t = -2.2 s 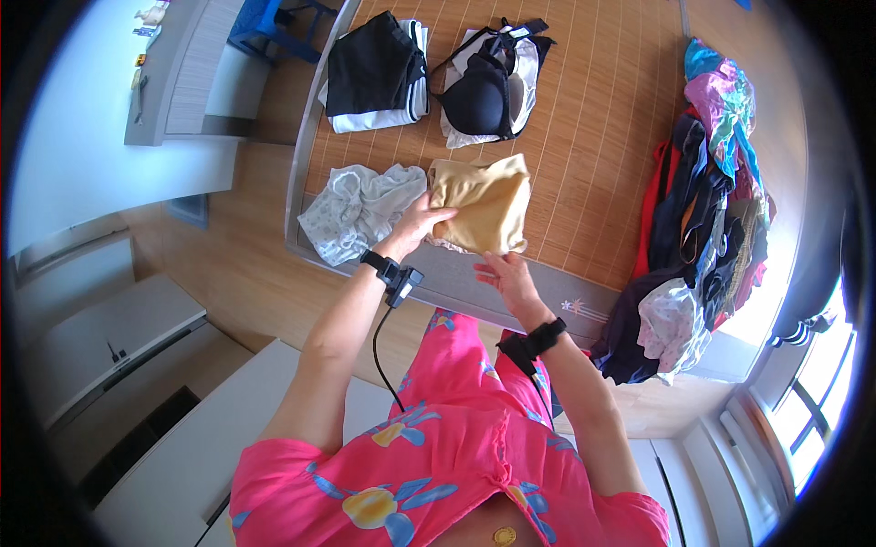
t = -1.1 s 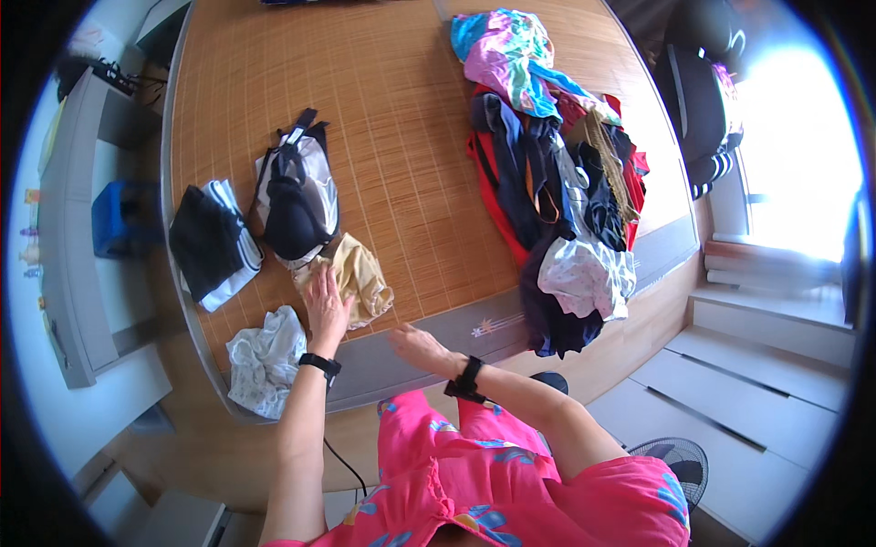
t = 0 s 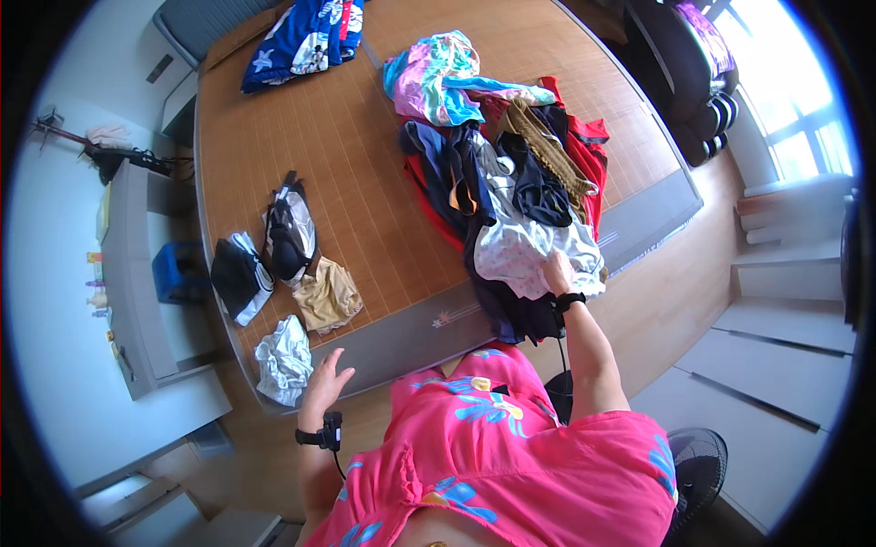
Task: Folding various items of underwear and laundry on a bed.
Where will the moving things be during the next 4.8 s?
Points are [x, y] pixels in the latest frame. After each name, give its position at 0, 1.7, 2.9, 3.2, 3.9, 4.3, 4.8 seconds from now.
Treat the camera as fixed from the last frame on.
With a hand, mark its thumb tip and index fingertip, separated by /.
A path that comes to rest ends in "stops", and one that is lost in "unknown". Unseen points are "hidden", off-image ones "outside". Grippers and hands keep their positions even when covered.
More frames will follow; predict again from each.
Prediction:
black underwear: [538, 186] [416, 230] [349, 241] [340, 238] [343, 279] [352, 234] [329, 229]
left hand: [352, 373]/[340, 352] [338, 301]/[328, 279] [183, 308]/[187, 297] [175, 314]/[179, 300] [236, 347]/[233, 333] [219, 312]/[221, 306] [188, 308]/[196, 298]
right hand: [537, 261]/[550, 252] [394, 179]/[372, 168] [375, 194]/[357, 190] [383, 209]/[373, 197] [282, 293]/[276, 275] [346, 212]/[347, 197] [340, 191]/[333, 189]

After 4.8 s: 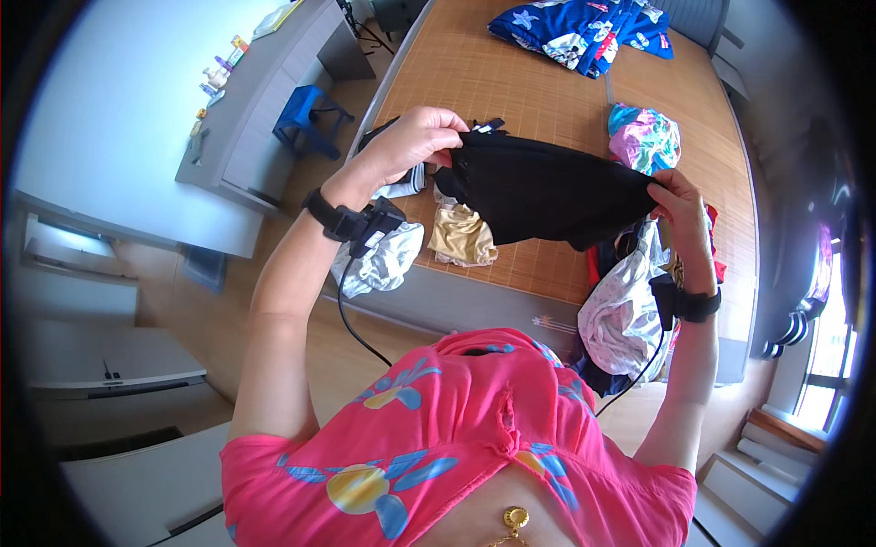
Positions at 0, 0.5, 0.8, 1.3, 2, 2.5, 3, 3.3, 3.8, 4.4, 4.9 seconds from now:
black underwear: [545, 189] [528, 194] [546, 196] [547, 202] [539, 227] [563, 190] [557, 213] [554, 202] [540, 251] [558, 255] [558, 260]
left hand: [461, 136]/[474, 137] [459, 125]/[477, 128] [468, 138]/[474, 144] [468, 192]/[462, 177] [438, 187]/[444, 177] [459, 144]/[465, 136] [460, 150]/[464, 145] [460, 140]/[470, 134] [548, 165]/[564, 162] [580, 198]/[592, 166] [561, 270]/[572, 208]
right hand: [655, 184]/[648, 178] [648, 190]/[635, 183] [651, 198]/[639, 189] [651, 219]/[638, 205] [639, 233]/[637, 228] [658, 203]/[665, 204] [646, 213]/[652, 209] [649, 221]/[649, 209] [574, 232]/[574, 219] [576, 227]/[580, 198] [595, 215]/[601, 202]

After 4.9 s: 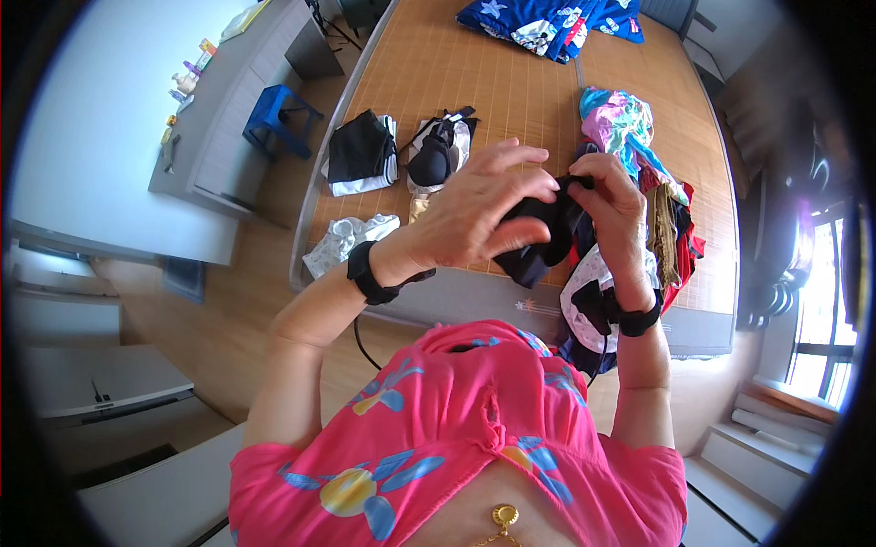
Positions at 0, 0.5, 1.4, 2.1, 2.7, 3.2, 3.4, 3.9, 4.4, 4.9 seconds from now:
black underwear: [539, 235] [557, 202] [545, 242] [557, 172] [496, 267] [497, 249] [495, 255] [500, 255] [496, 252] [445, 199]
left hand: [544, 244]/[551, 182] [538, 222]/[543, 175] [511, 240]/[509, 230] [519, 178]/[532, 168] [469, 304]/[472, 301] [479, 251]/[465, 239] [475, 268]/[456, 265] [488, 269]/[477, 272] [498, 264]/[502, 258] [440, 222]/[443, 210]
right hand: [573, 189]/[578, 177] [590, 175]/[590, 165] [571, 248]/[578, 240] [574, 205]/[582, 197] [507, 319]/[512, 316] [518, 271]/[532, 262] [511, 282]/[531, 283] [509, 288]/[521, 292] [521, 272]/[498, 281] [471, 219]/[469, 212]

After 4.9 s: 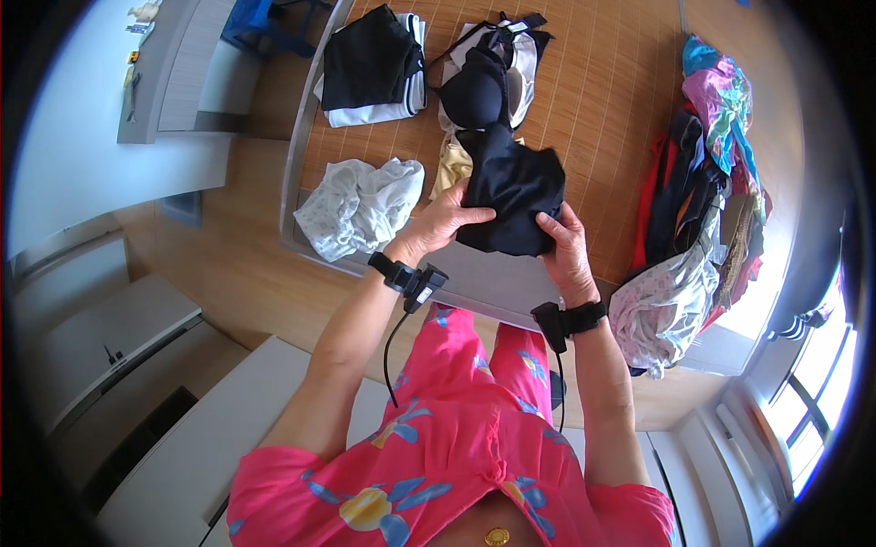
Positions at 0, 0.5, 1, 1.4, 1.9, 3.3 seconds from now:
black underwear: [511, 194] [487, 178] [516, 177] [511, 194] [511, 194] hidden
white floral garment: [667, 305] [667, 305] [667, 305] [667, 305] [667, 305] [641, 382]
left hand: [492, 212]/[498, 185] [467, 188]/[460, 181] [510, 192]/[516, 163] [495, 182]/[502, 153] [526, 289]/[534, 267] [684, 529]/[753, 469]
right hand: [539, 213]/[535, 196] [507, 231]/[512, 215] [495, 224]/[501, 208] [605, 279]/[607, 269] [677, 272]/[686, 276] [736, 376]/[753, 343]

